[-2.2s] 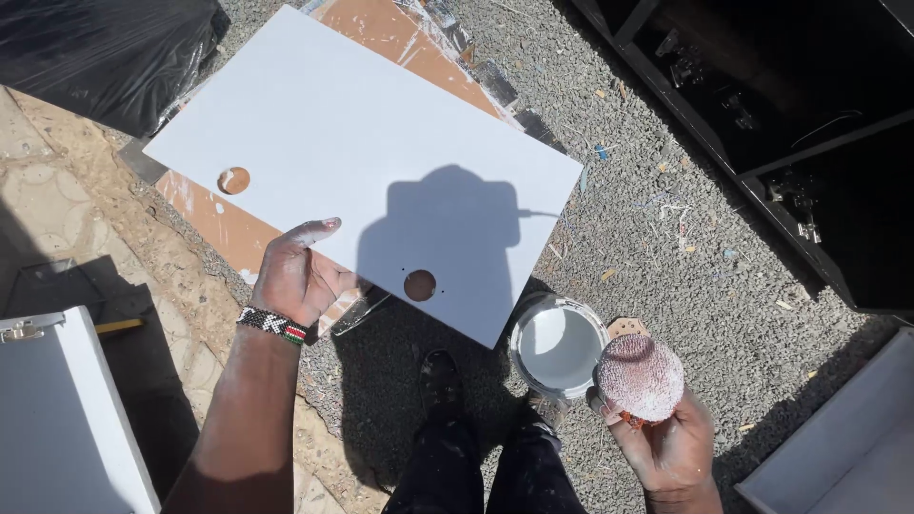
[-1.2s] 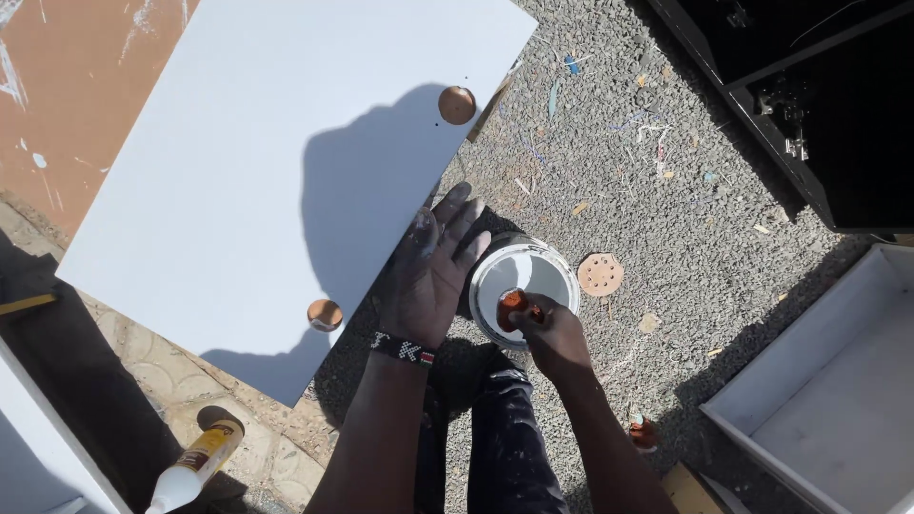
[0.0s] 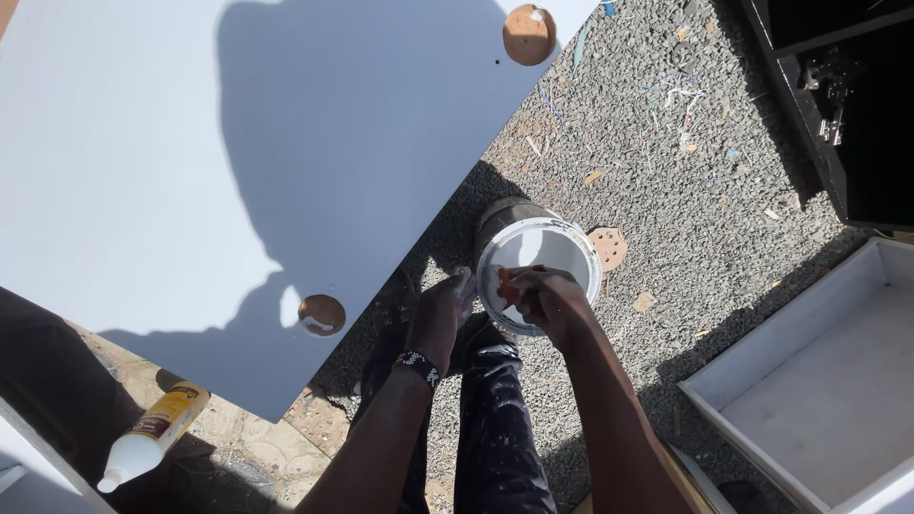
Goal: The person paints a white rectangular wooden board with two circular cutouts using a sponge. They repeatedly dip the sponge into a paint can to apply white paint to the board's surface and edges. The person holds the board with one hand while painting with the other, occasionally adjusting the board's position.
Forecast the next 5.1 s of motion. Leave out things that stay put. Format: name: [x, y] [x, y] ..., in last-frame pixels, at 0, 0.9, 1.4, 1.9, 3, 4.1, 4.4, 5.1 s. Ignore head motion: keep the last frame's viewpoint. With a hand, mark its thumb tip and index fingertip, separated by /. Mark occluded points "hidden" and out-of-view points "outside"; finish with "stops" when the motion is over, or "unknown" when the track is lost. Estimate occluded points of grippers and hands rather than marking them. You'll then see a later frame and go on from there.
white board with two round cutouts: [236, 121] [236, 121] [236, 121] [367, 22] [357, 64] [398, 24] [395, 16] [389, 33]
paint-covered orange sponge pad: [506, 287] [513, 278] [549, 250] [604, 236] [376, 398] outside outside [346, 392]
left hand: [463, 267]/[477, 264] [445, 275]/[461, 276] [452, 303]/[456, 286] [408, 196]/[470, 107] [461, 32]/outside [486, 30]/outside [457, 29]/outside [460, 28]/outside
right hand: [514, 280]/[511, 279] [526, 295]/[531, 284] [558, 258]/[542, 247] [625, 230]/[603, 214] [394, 420]/[389, 411] outside outside [331, 452]/[345, 387]

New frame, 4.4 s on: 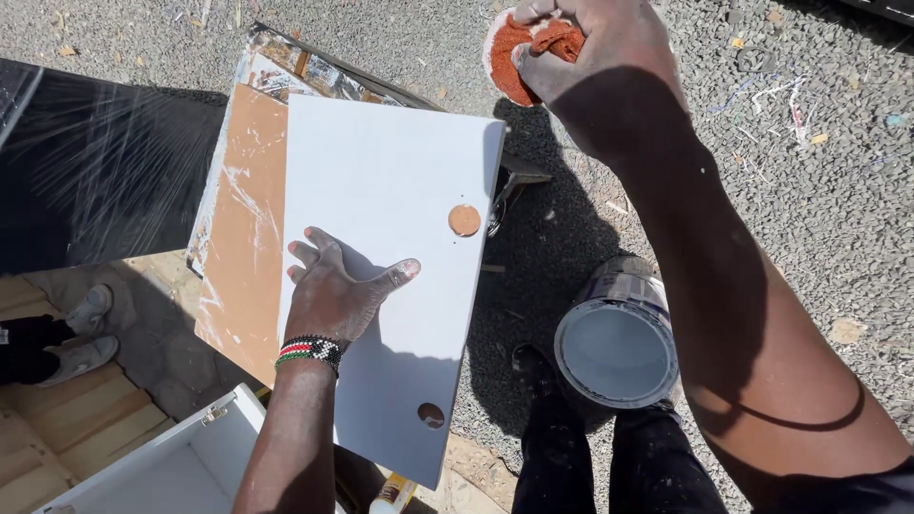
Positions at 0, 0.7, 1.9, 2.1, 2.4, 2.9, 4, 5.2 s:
white board with two round cutouts: [386, 271] [386, 246] [377, 253] [377, 264] [374, 279] [377, 282] [374, 270] [425, 244]
paint-covered orange sponge pad: [520, 56] [428, 485] [498, 301] [502, 262] [508, 231] [543, 71] [553, 188] [553, 364]
left hand: [416, 266]/[308, 230] [412, 270]/[302, 231] [430, 261]/[319, 226] [429, 261]/[319, 227] [434, 269]/[317, 227] [421, 262]/[313, 228] [427, 261]/[317, 228] [337, 419]/[346, 423]
right hand: [526, 57]/[525, 40] outside/[423, 483] [494, 288]/[490, 295] [507, 253]/[500, 256] [522, 214]/[509, 215] [567, 87]/[551, 59] [567, 175]/[555, 161] [576, 361]/[566, 358]

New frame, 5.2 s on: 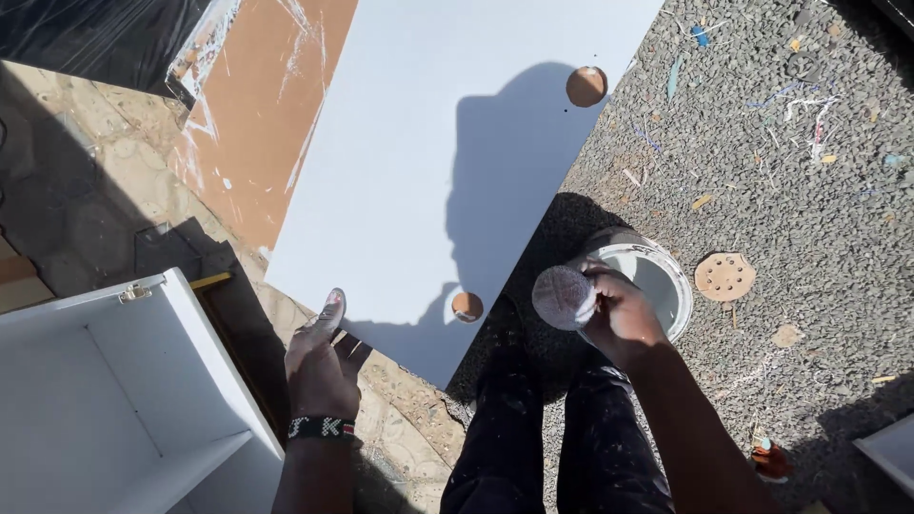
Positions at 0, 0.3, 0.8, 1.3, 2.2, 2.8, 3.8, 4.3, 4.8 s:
white board with two round cutouts: [446, 150] [453, 154] [435, 156] [446, 142] [459, 144] [357, 125] [437, 180] stops
paint-covered orange sponge pad: [564, 297] [581, 266] outside [552, 229] [550, 399] [600, 361] [614, 292] [612, 278] [602, 297]
left hand: [338, 295]/[340, 306] [349, 303]/[368, 280] [348, 275]/[344, 266] [345, 292]/[375, 331] [376, 314]/[382, 309] [460, 312]/[427, 250] [546, 309]/[553, 296] [545, 324]/[544, 311] [559, 318]/[556, 303]
right hand: [589, 298]/[580, 292] [605, 267]/[595, 238] [707, 24]/outside [545, 222]/[536, 204] [559, 398]/[549, 374] [626, 370]/[616, 330] [606, 299]/[617, 283] [608, 281]/[615, 268] [612, 294]/[613, 290]

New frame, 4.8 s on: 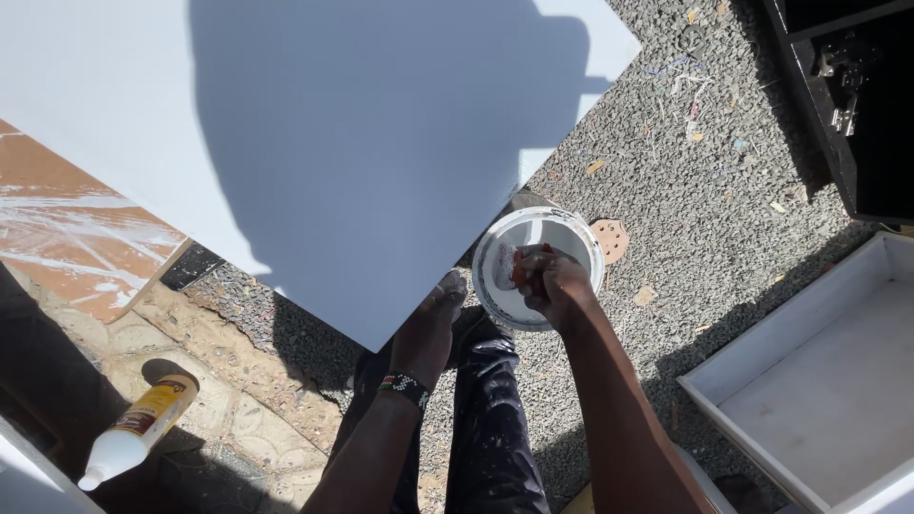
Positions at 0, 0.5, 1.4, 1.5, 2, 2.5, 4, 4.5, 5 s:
white board with two round cutouts: [300, 93] [300, 93] [300, 93] [300, 93] [300, 93] [300, 93] outside outside outside
paint-covered orange sponge pad: [508, 267] [501, 273] [510, 277] [517, 275] [507, 264] [514, 268] [617, 112] [512, 218] [513, 222]
left hand: [463, 292]/[457, 274] [472, 291]/[466, 271] [470, 285]/[465, 268] [471, 284]/[466, 267] [472, 280]/[464, 265] [464, 284]/[461, 267] [435, 131]/[296, 117] [429, 132]/[284, 118] [432, 130]/[292, 109]
right hand: [520, 264]/[520, 259] [516, 272]/[509, 258] [528, 267]/[534, 268] [534, 268]/[540, 269] [520, 258]/[518, 268] [524, 260]/[521, 273] [614, 139]/[643, 111] [531, 253]/[521, 228] [528, 252]/[546, 252]

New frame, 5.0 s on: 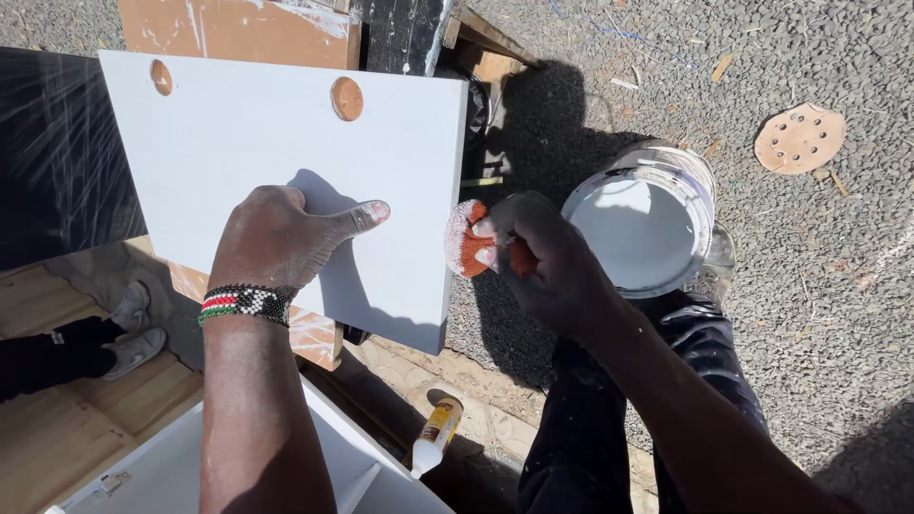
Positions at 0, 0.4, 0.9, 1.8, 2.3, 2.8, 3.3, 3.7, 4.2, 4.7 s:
white board with two round cutouts: [293, 188] [288, 193] [296, 188] [297, 181] [294, 187] [294, 187] [291, 178] [291, 179] [299, 176] [302, 169]
paint-covered orange sponge pad: [470, 238] [457, 296] [446, 101] [502, 84] [489, 201] [489, 309] [481, 198] [475, 346] [495, 187] [488, 33]
left hand: [385, 213]/[304, 251] [382, 213]/[296, 252] [386, 210]/[308, 243] [387, 206]/[304, 246] [389, 205]/[311, 245] [387, 204]/[307, 245] [385, 198]/[301, 238] [388, 201]/[303, 239] [390, 195]/[309, 234] [399, 195]/[323, 209]
right hand: [504, 251]/[506, 248] [494, 314]/[471, 311] [442, 101]/[436, 84] [527, 98]/[514, 83] [509, 197]/[492, 179] [498, 296]/[496, 299] [479, 198]/[453, 185] [486, 337]/[474, 338] [488, 158]/[477, 175] outside/[470, 21]

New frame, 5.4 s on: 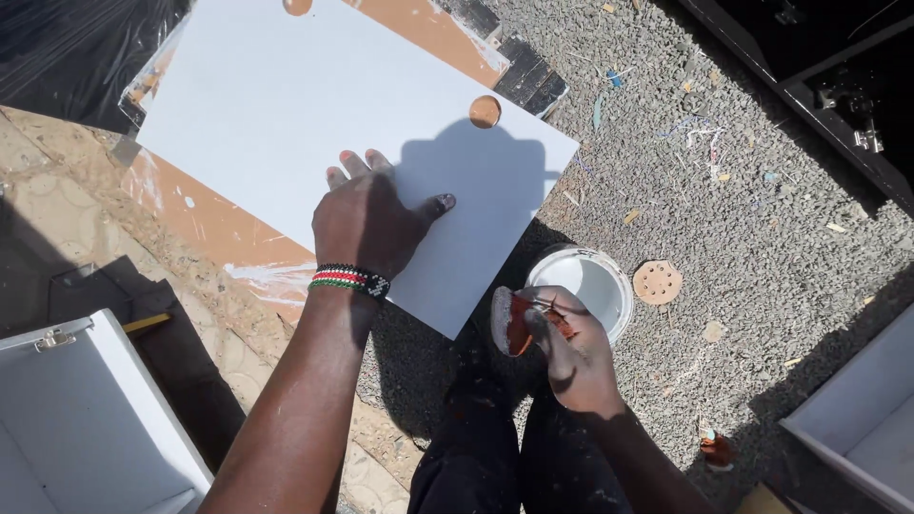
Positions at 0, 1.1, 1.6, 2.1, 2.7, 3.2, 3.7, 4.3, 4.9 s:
white board with two round cutouts: [354, 140] [328, 136] [349, 201] [415, 235] [425, 188] [434, 176] [449, 177] [455, 173] [454, 166]
paint-covered orange sponge pad: [514, 321] [623, 295] [622, 270] [658, 304] [633, 303] [611, 187] [611, 132] [637, 105] [544, 236]
left hand: [447, 194]/[377, 164] [352, 234]/[353, 220] [426, 180]/[443, 182] [493, 234]/[483, 202] [554, 185]/[596, 198] [497, 147]/[401, 76] [502, 161]/[404, 80] [503, 157]/[403, 81] [497, 153]/[398, 72]
right hand: [537, 313]/[514, 300] [647, 297]/[622, 283] [654, 283]/[643, 261] [684, 315]/[664, 308] [657, 307]/[621, 296] [634, 181]/[625, 165] [617, 135]/[625, 126] [643, 106]/[645, 98] [548, 253]/[563, 231]

